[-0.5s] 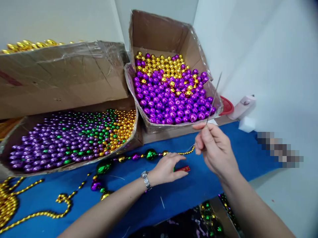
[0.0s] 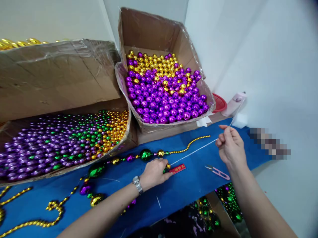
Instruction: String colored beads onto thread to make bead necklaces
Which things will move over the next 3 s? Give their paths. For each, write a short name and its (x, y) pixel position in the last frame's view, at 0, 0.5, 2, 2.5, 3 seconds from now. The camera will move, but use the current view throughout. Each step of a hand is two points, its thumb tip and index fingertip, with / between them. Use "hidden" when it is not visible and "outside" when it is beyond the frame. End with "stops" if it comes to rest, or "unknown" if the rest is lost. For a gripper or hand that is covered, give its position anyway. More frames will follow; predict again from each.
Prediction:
green, purple and gold bead necklace: (127, 182) (137, 192) (133, 205) (125, 188) (101, 190)
long beading needle: (234, 118) (224, 107) hidden hidden (223, 118)
flat red packet: (177, 169) (186, 169) (196, 177) stops
left hand: (173, 173)/(168, 167) (182, 175)/(185, 169) (136, 216)/(139, 185) (93, 215)/(99, 195) (65, 210)/(75, 200)
right hand: (227, 128)/(219, 128) (218, 127)/(210, 125) unknown

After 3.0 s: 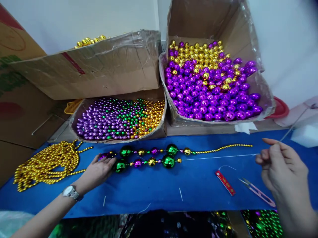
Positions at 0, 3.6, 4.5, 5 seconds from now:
green, purple and gold bead necklace: (139, 163) (141, 174) (136, 156) (139, 169)
long beading needle: (294, 124) outside (303, 110) (283, 113)
left hand: (112, 168)/(118, 164) (180, 173)/(185, 169) (172, 170)/(181, 166) (205, 113)/(200, 110)
right hand: (273, 145)/(267, 140) (317, 126)/(300, 116) unknown

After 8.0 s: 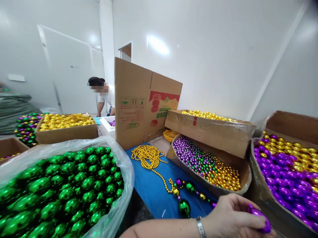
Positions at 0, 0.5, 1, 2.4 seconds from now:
large purple bead: (260, 220) (255, 237) (239, 212) (265, 233)
left hand: (272, 227)/(257, 208) outside/(254, 223) (248, 218)/(240, 204) (266, 232)/(264, 222)

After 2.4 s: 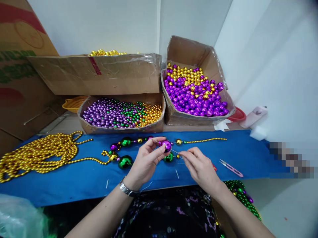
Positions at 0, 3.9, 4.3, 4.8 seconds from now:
green, purple and gold bead necklace: (137, 157) (137, 157) (141, 163) (140, 163)
long beading needle: (174, 151) (182, 136) (184, 136) (185, 137)
large purple bead: (166, 146) (186, 142) (188, 143) (189, 144)
right hand: (185, 157)/(179, 153) (191, 150)/(188, 147) (193, 151)/(190, 148) (193, 155)/(190, 151)

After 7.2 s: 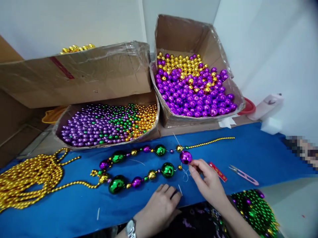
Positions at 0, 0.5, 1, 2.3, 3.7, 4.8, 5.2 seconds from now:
long beading needle: (180, 145) (176, 148) (166, 154) (188, 165) (184, 141) (178, 141) (170, 138)
large purple bead: (186, 157) (183, 160) (175, 164) (184, 156) (190, 151) (183, 149) (176, 146)
left hand: (180, 213)/(184, 198) (172, 177)/(174, 171) (179, 168)/(176, 156) (182, 154)/(184, 149) (165, 139)/(167, 134) (139, 129)/(140, 129) (151, 118)/(154, 116)
right hand: (192, 168)/(189, 168) (190, 171)/(185, 171) (185, 177)/(178, 175) (199, 177)/(193, 169) (200, 166)/(193, 157) (191, 163)/(186, 155) (186, 160)/(179, 151)

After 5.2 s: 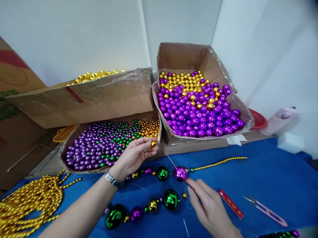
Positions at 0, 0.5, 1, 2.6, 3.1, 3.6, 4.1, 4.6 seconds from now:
long beading needle: (173, 163) (175, 162) (174, 165) (183, 154) (193, 150) (202, 146) (190, 151) (188, 155)
large purple bead: (180, 174) (182, 172) (181, 174) (191, 168) (201, 163) (210, 159) (201, 166) (200, 171)
small green bead: hidden hidden hidden (186, 159) (196, 155) (205, 151) (194, 156) (192, 160)
medium gold bead: hidden hidden hidden hidden hidden hidden (185, 133) (181, 140)
left hand: (152, 143)/(156, 140) (150, 140)/(152, 137) (139, 145)/(139, 145) (183, 128)/(183, 125) (199, 93)/(197, 90) (204, 98)/(203, 99) (184, 129)/(185, 126) (179, 135)/(180, 132)
right hand: (192, 192)/(184, 181) (193, 191)/(185, 180) (191, 193)/(185, 181) (199, 179)/(195, 178) unknown

